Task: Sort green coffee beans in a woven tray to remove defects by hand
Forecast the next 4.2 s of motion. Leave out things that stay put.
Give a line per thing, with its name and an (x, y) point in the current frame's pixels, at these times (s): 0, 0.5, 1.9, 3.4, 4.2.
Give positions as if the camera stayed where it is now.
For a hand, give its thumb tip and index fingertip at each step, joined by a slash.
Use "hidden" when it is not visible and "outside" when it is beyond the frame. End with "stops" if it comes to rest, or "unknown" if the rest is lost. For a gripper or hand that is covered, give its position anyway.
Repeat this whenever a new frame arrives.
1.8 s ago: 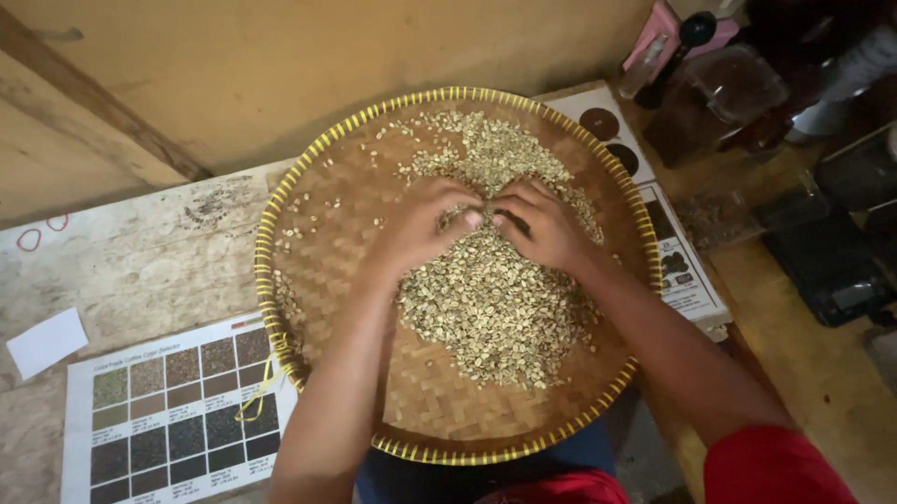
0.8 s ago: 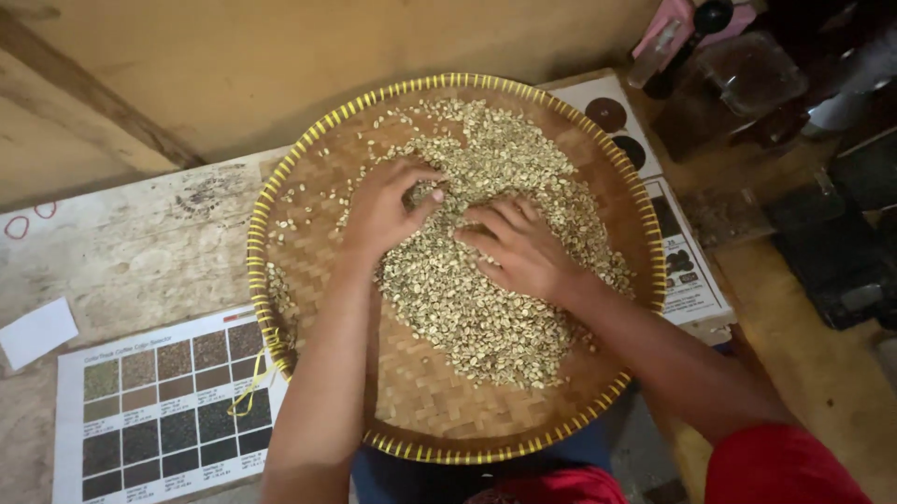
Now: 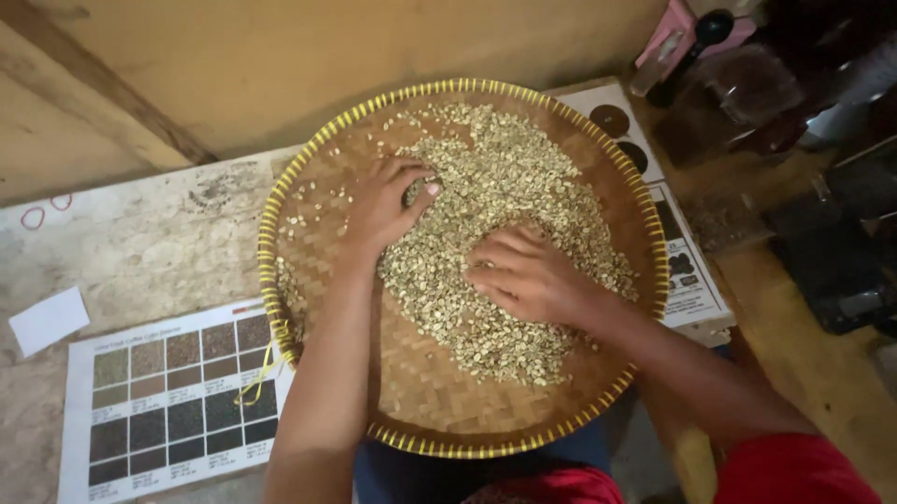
right hand: (475, 287)/(469, 280) (500, 341)/(492, 338) (471, 332)/(475, 329) (470, 333)/(468, 334) (465, 335)/(461, 339)

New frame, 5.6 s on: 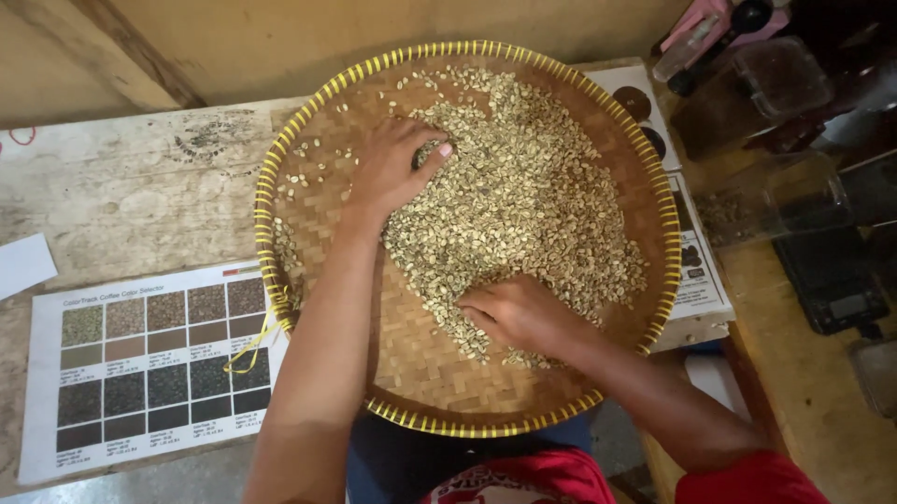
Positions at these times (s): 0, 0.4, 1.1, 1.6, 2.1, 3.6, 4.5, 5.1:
right hand: (470, 311)/(462, 310) (468, 318)/(469, 315) (504, 255)/(503, 272) (445, 286)/(438, 306) (434, 306)/(435, 305) (434, 302)/(428, 298) (814, 144)/(778, 178) (806, 182)/(785, 161)

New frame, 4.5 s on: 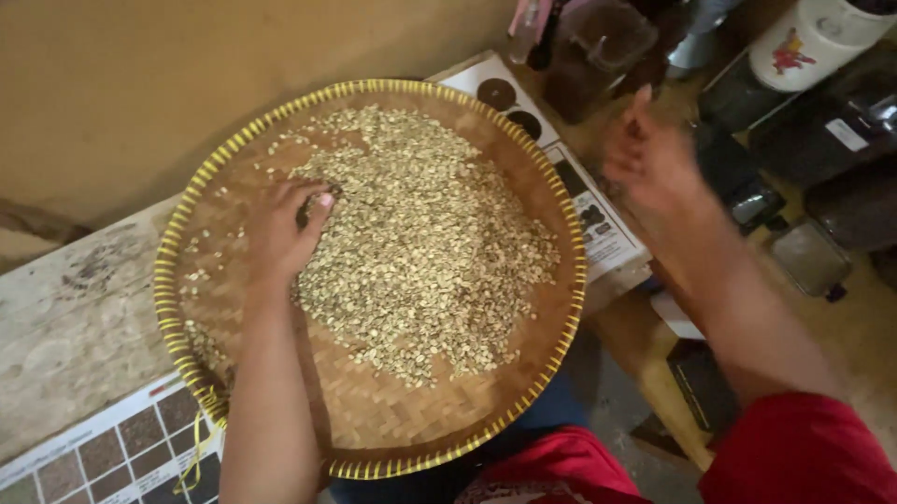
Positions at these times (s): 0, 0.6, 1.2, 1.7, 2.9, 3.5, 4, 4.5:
pile of green coffee beans: (418, 245) (418, 245) (414, 236) (413, 227) (404, 225) (415, 225) (418, 238) (406, 239)
left hand: (327, 198)/(327, 189) (328, 202)/(327, 189) (314, 203)/(312, 187) (296, 194)/(289, 180) (176, 199)/(165, 185) (303, 202)/(286, 176) (372, 203)/(372, 178) (388, 243)/(387, 234)
right hand: (641, 86)/(629, 124) (661, 117)/(638, 104) (378, 449)/(345, 431) (367, 311)/(343, 270) (243, 369)/(235, 373) (333, 248)/(317, 225) (425, 168)/(408, 165) (390, 222)/(375, 201)

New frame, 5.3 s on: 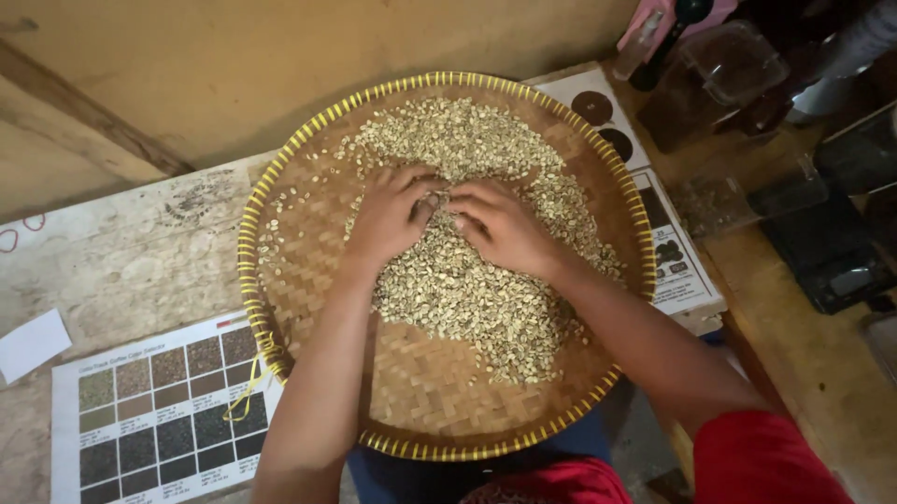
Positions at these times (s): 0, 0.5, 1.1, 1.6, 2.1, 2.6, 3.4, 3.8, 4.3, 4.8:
left hand: (439, 204)/(447, 189) (426, 198)/(422, 194) (417, 184)/(414, 182) stops
right hand: (457, 221)/(444, 208) (461, 265)/(439, 237) (429, 298)/(424, 292) (428, 337)/(432, 334) (420, 339)/(425, 334) (432, 316)/(430, 314) (456, 303)/(447, 308) (417, 347)/(402, 340) (428, 354)/(420, 347) (440, 350)/(417, 348)

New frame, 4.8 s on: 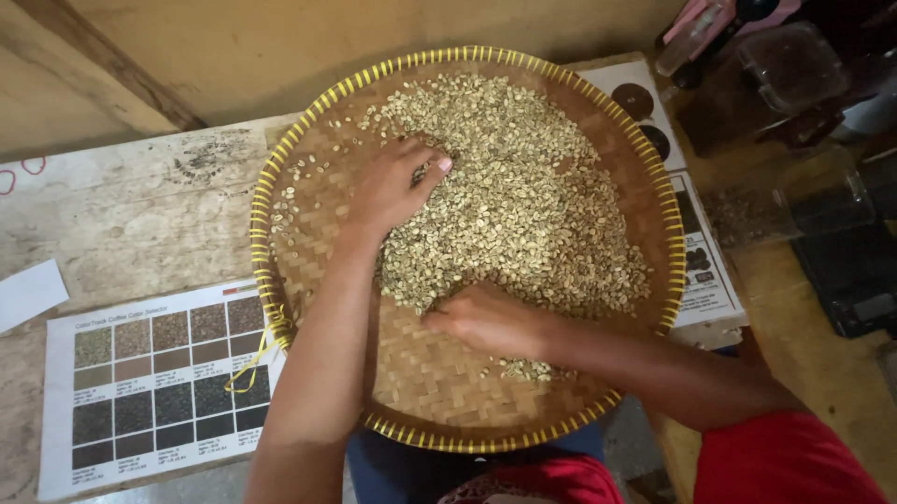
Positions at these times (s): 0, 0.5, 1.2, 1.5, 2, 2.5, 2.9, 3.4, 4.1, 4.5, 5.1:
left hand: (447, 167)/(443, 165) (450, 163)/(445, 162) (451, 165)/(446, 162) (449, 164)/(444, 161) (450, 167)/(447, 164) (449, 166)/(446, 161) (452, 161)/(448, 158) (450, 166)/(443, 166) (452, 170)/(447, 170) (429, 149)/(427, 130) (416, 144)/(410, 112)
right hand: (454, 337)/(431, 333) (465, 265)/(462, 268) (448, 318)/(441, 314) (451, 317)/(443, 314) (450, 317)/(441, 306) (451, 288)/(441, 293) (487, 244)/(477, 241) (608, 185)/(597, 188) (770, 164)/(785, 147) (479, 388)/(454, 351) (478, 216)/(488, 170)

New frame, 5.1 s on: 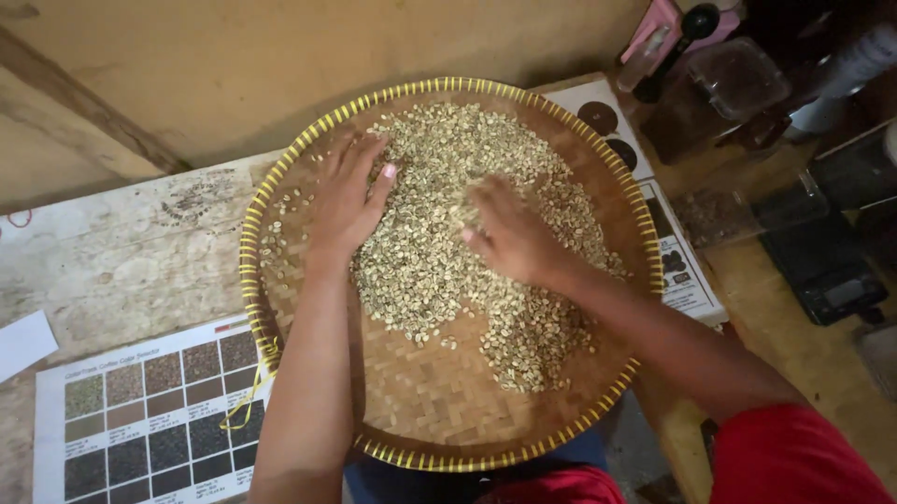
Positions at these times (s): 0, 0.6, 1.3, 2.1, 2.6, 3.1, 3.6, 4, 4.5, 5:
right hand: (459, 236)/(465, 191) (478, 215)/(477, 183) (460, 245)/(449, 221) (420, 315)/(422, 310) (409, 313)/(410, 309) (432, 299)/(432, 305) (419, 301)/(412, 301) (419, 308)/(406, 307) (407, 311)/(410, 308) (440, 262)/(439, 271)

